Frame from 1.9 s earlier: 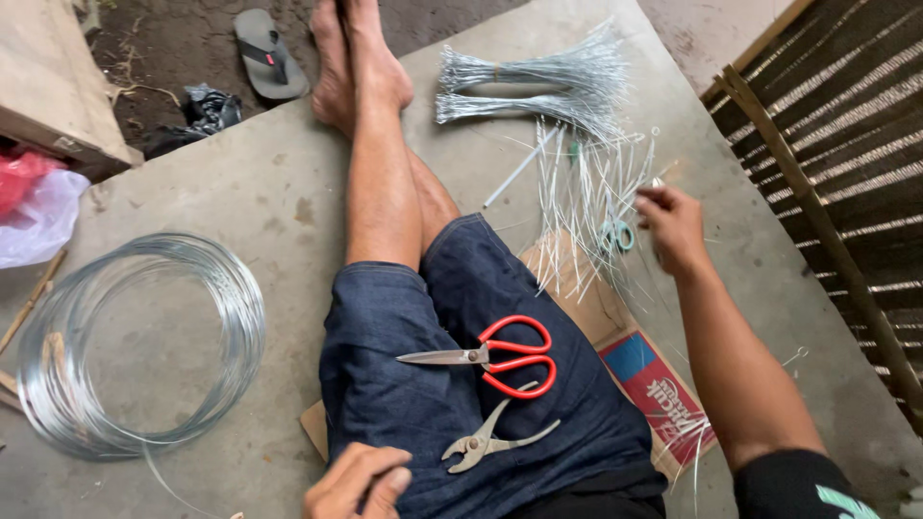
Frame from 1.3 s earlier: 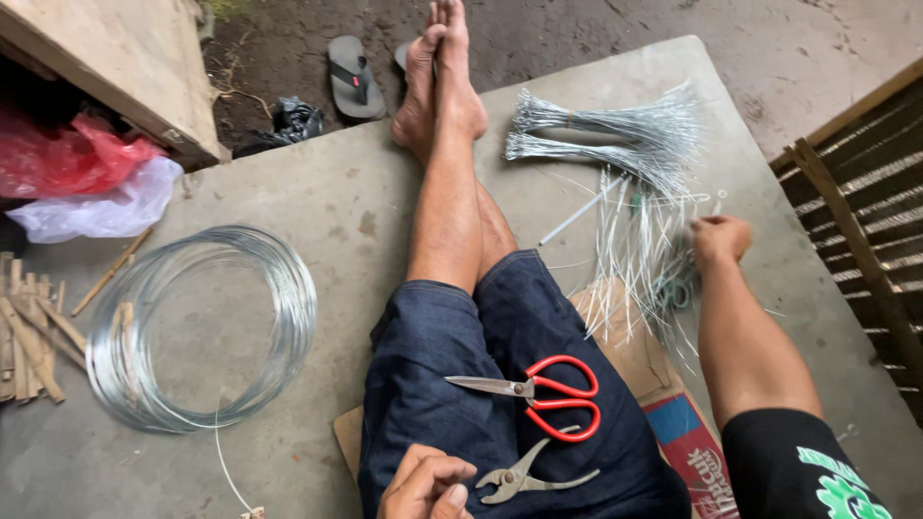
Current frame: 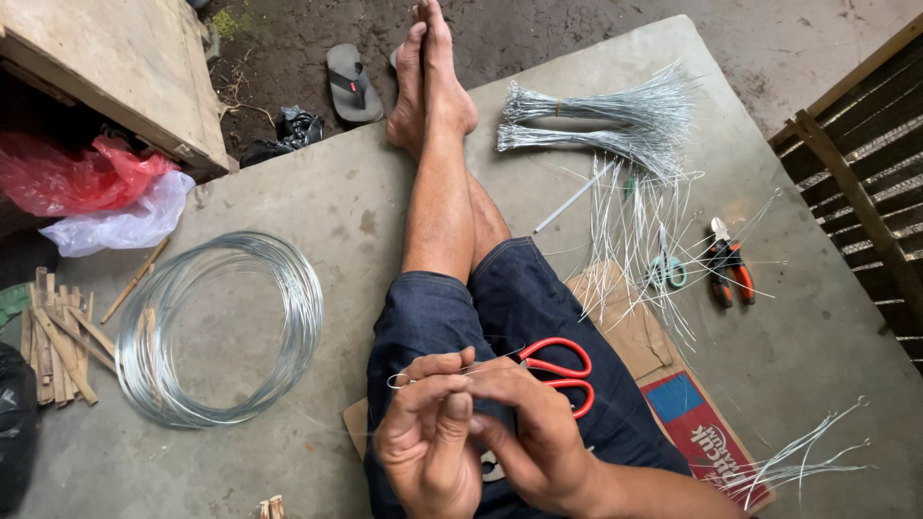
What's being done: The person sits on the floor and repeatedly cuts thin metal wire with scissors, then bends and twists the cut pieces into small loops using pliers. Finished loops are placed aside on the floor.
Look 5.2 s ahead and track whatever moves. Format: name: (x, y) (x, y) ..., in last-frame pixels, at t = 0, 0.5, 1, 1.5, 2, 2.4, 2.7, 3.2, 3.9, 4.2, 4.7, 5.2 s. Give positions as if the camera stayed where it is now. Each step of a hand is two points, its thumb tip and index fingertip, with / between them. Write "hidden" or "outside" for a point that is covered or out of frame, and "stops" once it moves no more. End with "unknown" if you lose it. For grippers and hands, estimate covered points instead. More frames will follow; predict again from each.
thin wire piece with looped end: (461, 372) (554, 314) (476, 384) (476, 390) (457, 375) (429, 352) (439, 359) (445, 391) (453, 387) (460, 403) (456, 442) (455, 425)
left hand: (464, 397)/(461, 384) (340, 442)/(342, 418) (452, 391)/(455, 370) (469, 406)/(463, 391) (459, 390)/(441, 386) (434, 370)/(412, 374) (451, 388)/(435, 373) (448, 398)/(421, 367) (441, 387)/(423, 388) (457, 413)/(448, 379) (468, 439)/(455, 431) (455, 430)/(451, 429)
right hand: (470, 418)/(467, 383) (564, 342)/(557, 321) (505, 395)/(495, 381) (497, 397)/(482, 388) (475, 391)/(463, 369) (440, 377)/(441, 349) (457, 362)/(458, 351) (465, 392)/(458, 387) (455, 400)/(461, 392) (475, 403)/(481, 403) (485, 425)/(487, 422) (468, 427)/(475, 419)

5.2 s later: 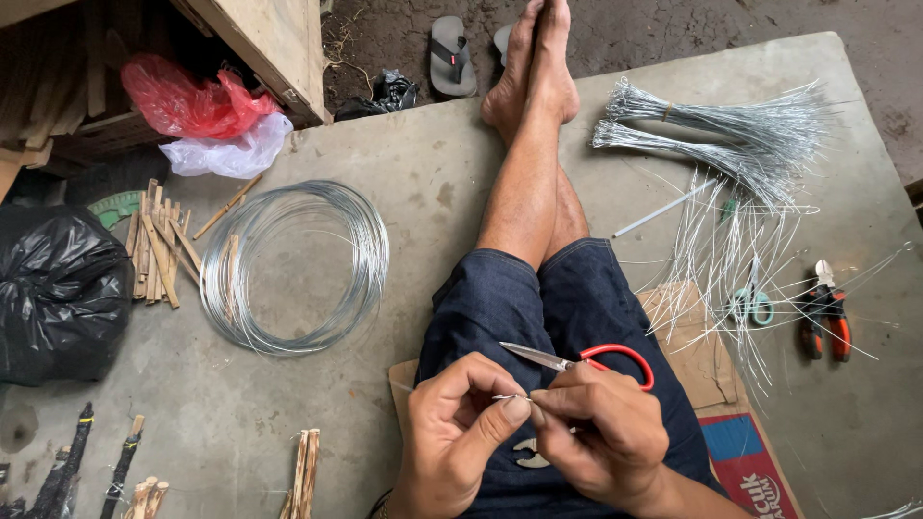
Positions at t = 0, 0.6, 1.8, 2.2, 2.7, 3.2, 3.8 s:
thin wire piece with looped end: (522, 399) (520, 403) (517, 401) (525, 375) (505, 387) (487, 363) (516, 319)
left hand: (522, 404)/(517, 402) (528, 410)/(518, 398) (524, 409)/(508, 402) (512, 394)/(513, 382) (514, 393)/(504, 387) (473, 374)/(477, 360) (465, 352)/(465, 352)
right hand: (535, 405)/(544, 398) (543, 396)/(547, 399) (529, 412)/(537, 408) (539, 376)/(544, 380) (517, 392)/(526, 396) (505, 369)/(497, 359) (576, 476)/(545, 442)

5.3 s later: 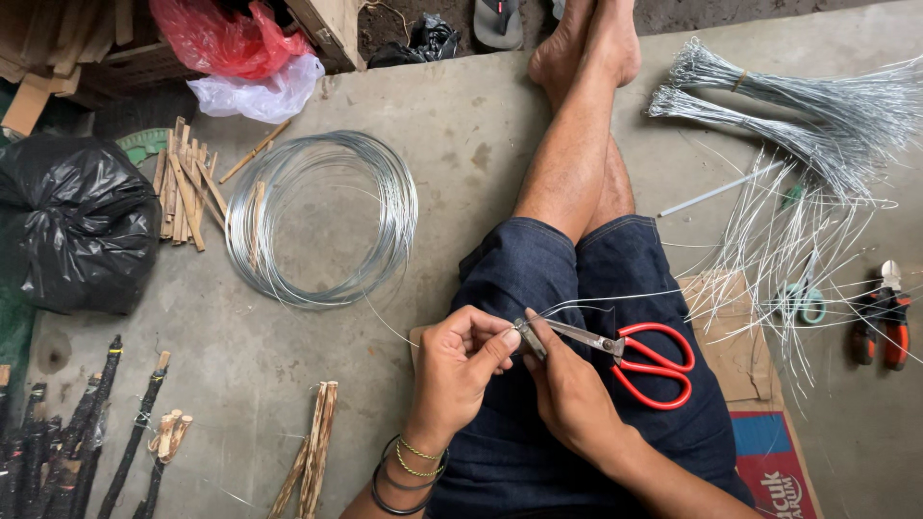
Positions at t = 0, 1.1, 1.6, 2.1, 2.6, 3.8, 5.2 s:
gray metal pliers: (537, 346) (562, 389) (561, 409) (562, 413) (554, 401) (558, 402) (550, 394)
thin wire piece with looped end: (584, 303) (602, 303) (614, 316) (615, 325) (586, 311) (590, 322) (564, 317)
left hand: (513, 329)/(510, 334) (540, 398)/(543, 410) (548, 428)/(540, 438) (550, 435)/(539, 442) (544, 416)/(532, 430) (545, 412)/(536, 423) (531, 398)/(521, 405)
right hand: (529, 360)/(530, 310) (538, 381)/(548, 359) (534, 392)/(544, 366) (539, 397)/(547, 384) (539, 407)/(539, 386) (541, 411)/(536, 392) (538, 409)/(545, 403)

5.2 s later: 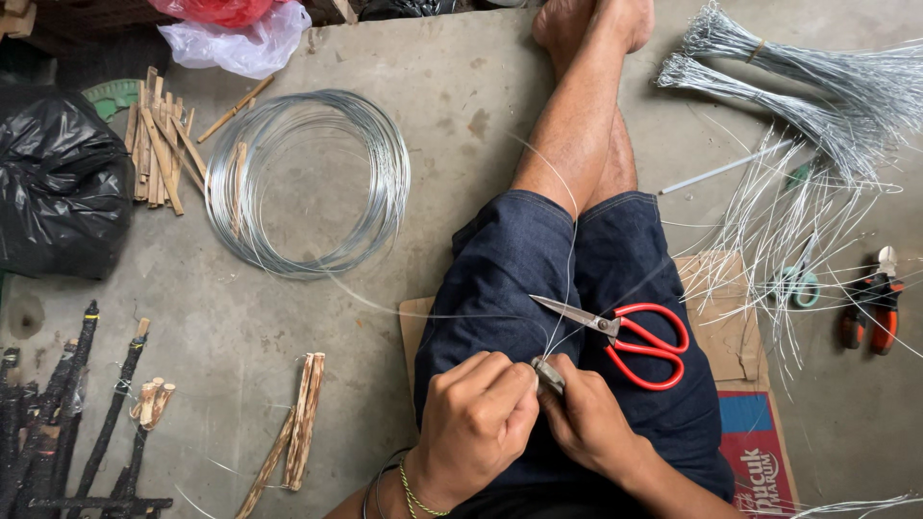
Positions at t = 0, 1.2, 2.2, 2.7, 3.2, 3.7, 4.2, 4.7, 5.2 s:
gray metal pliers: (551, 378) (624, 423) stops
thin wire piece with looped end: (567, 296) (576, 335) (664, 376) (717, 370) (609, 355) (613, 352) (619, 341) (637, 323) (638, 315)
left hand: (531, 381)/(521, 388) (569, 395)/(559, 385) (661, 395)/(649, 360) (677, 389)/(682, 370) (605, 363)/(597, 369) (595, 361)/(598, 360) (547, 358)/(548, 359) (503, 346)/(513, 347) (461, 313)/(477, 314)
right hand: (535, 387)/(542, 382) (555, 423)/(553, 389) (671, 406)/(629, 367) (713, 396)/(719, 330) (616, 366)/(626, 355) (628, 347)/(640, 342) (708, 310)/(710, 315) (786, 288)/(781, 297) (819, 290)/(811, 302)

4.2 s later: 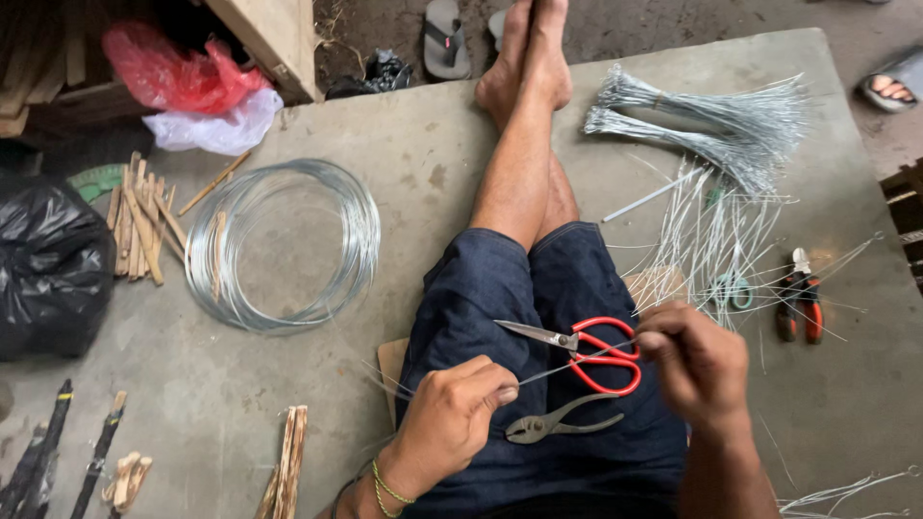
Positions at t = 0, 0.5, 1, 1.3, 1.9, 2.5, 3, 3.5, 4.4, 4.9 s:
red-handled scissors: (574, 343) (574, 343) (574, 343) (574, 343) (574, 343) (574, 343) (572, 358) (592, 361) (434, 440) (436, 442)
thin wire piece with looped end: (570, 365) (584, 347) (583, 339) (487, 365) (376, 424) (390, 416) (341, 334) (373, 370) (394, 427) (397, 429)
left hand: (507, 387)/(508, 387) (466, 381)/(476, 381) (426, 353)/(440, 353) (332, 335)/(348, 316) (300, 320)/(285, 307) (354, 301)/(358, 295) (330, 358)/(338, 347) (358, 409)/(368, 396) (386, 439)/(395, 426) (387, 444)/(397, 432)
right hand: (642, 328)/(645, 332) (706, 303)/(705, 312) (732, 301)/(728, 313) (624, 398)/(627, 398) outside/(479, 513) outside (583, 395)/(578, 352) (611, 380)/(603, 347) (431, 478)/(437, 449) (434, 486)/(438, 449)

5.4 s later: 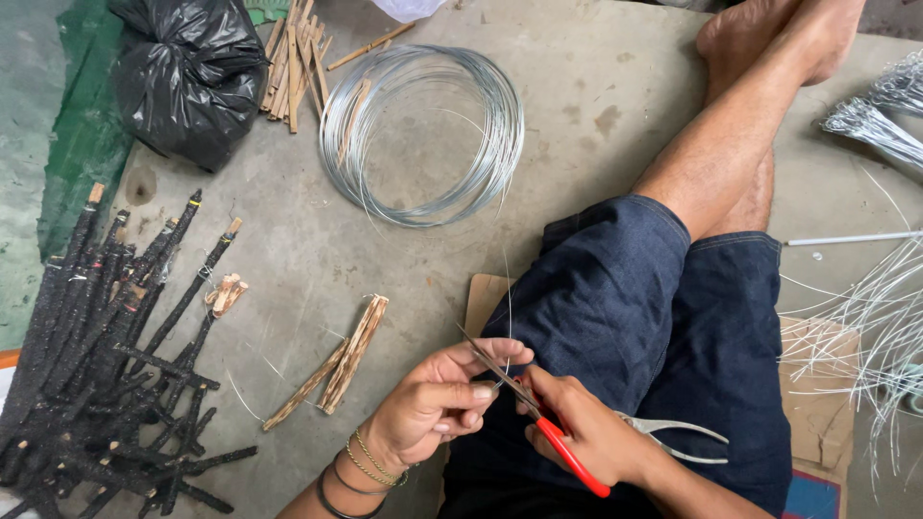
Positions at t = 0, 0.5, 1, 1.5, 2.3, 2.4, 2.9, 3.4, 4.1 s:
red-handled scissors: (537, 409) (657, 369) (698, 380) stops
thin wire piece with looped end: (500, 381) (504, 360) (550, 332) outside outside hidden hidden hidden hidden
coil of silver wire: (421, 136) (421, 136) (421, 136) (421, 136) (421, 136) (421, 136) (458, 171) (432, 165) (426, 176)
left hand: (485, 393)/(515, 344) (495, 368)/(518, 306) (548, 225)/(548, 167) (552, 283)/(554, 239) (291, 264)/(279, 262) (228, 289)/(212, 287) (296, 363)/(277, 367) (566, 345)/(555, 329) (408, 278)/(390, 273)
right hand: (530, 433)/(529, 409) (654, 403)/(667, 356) (595, 439)/(586, 378) outside outside outside (754, 445)/(762, 425) (551, 276)/(555, 244) (582, 141)/(575, 149)

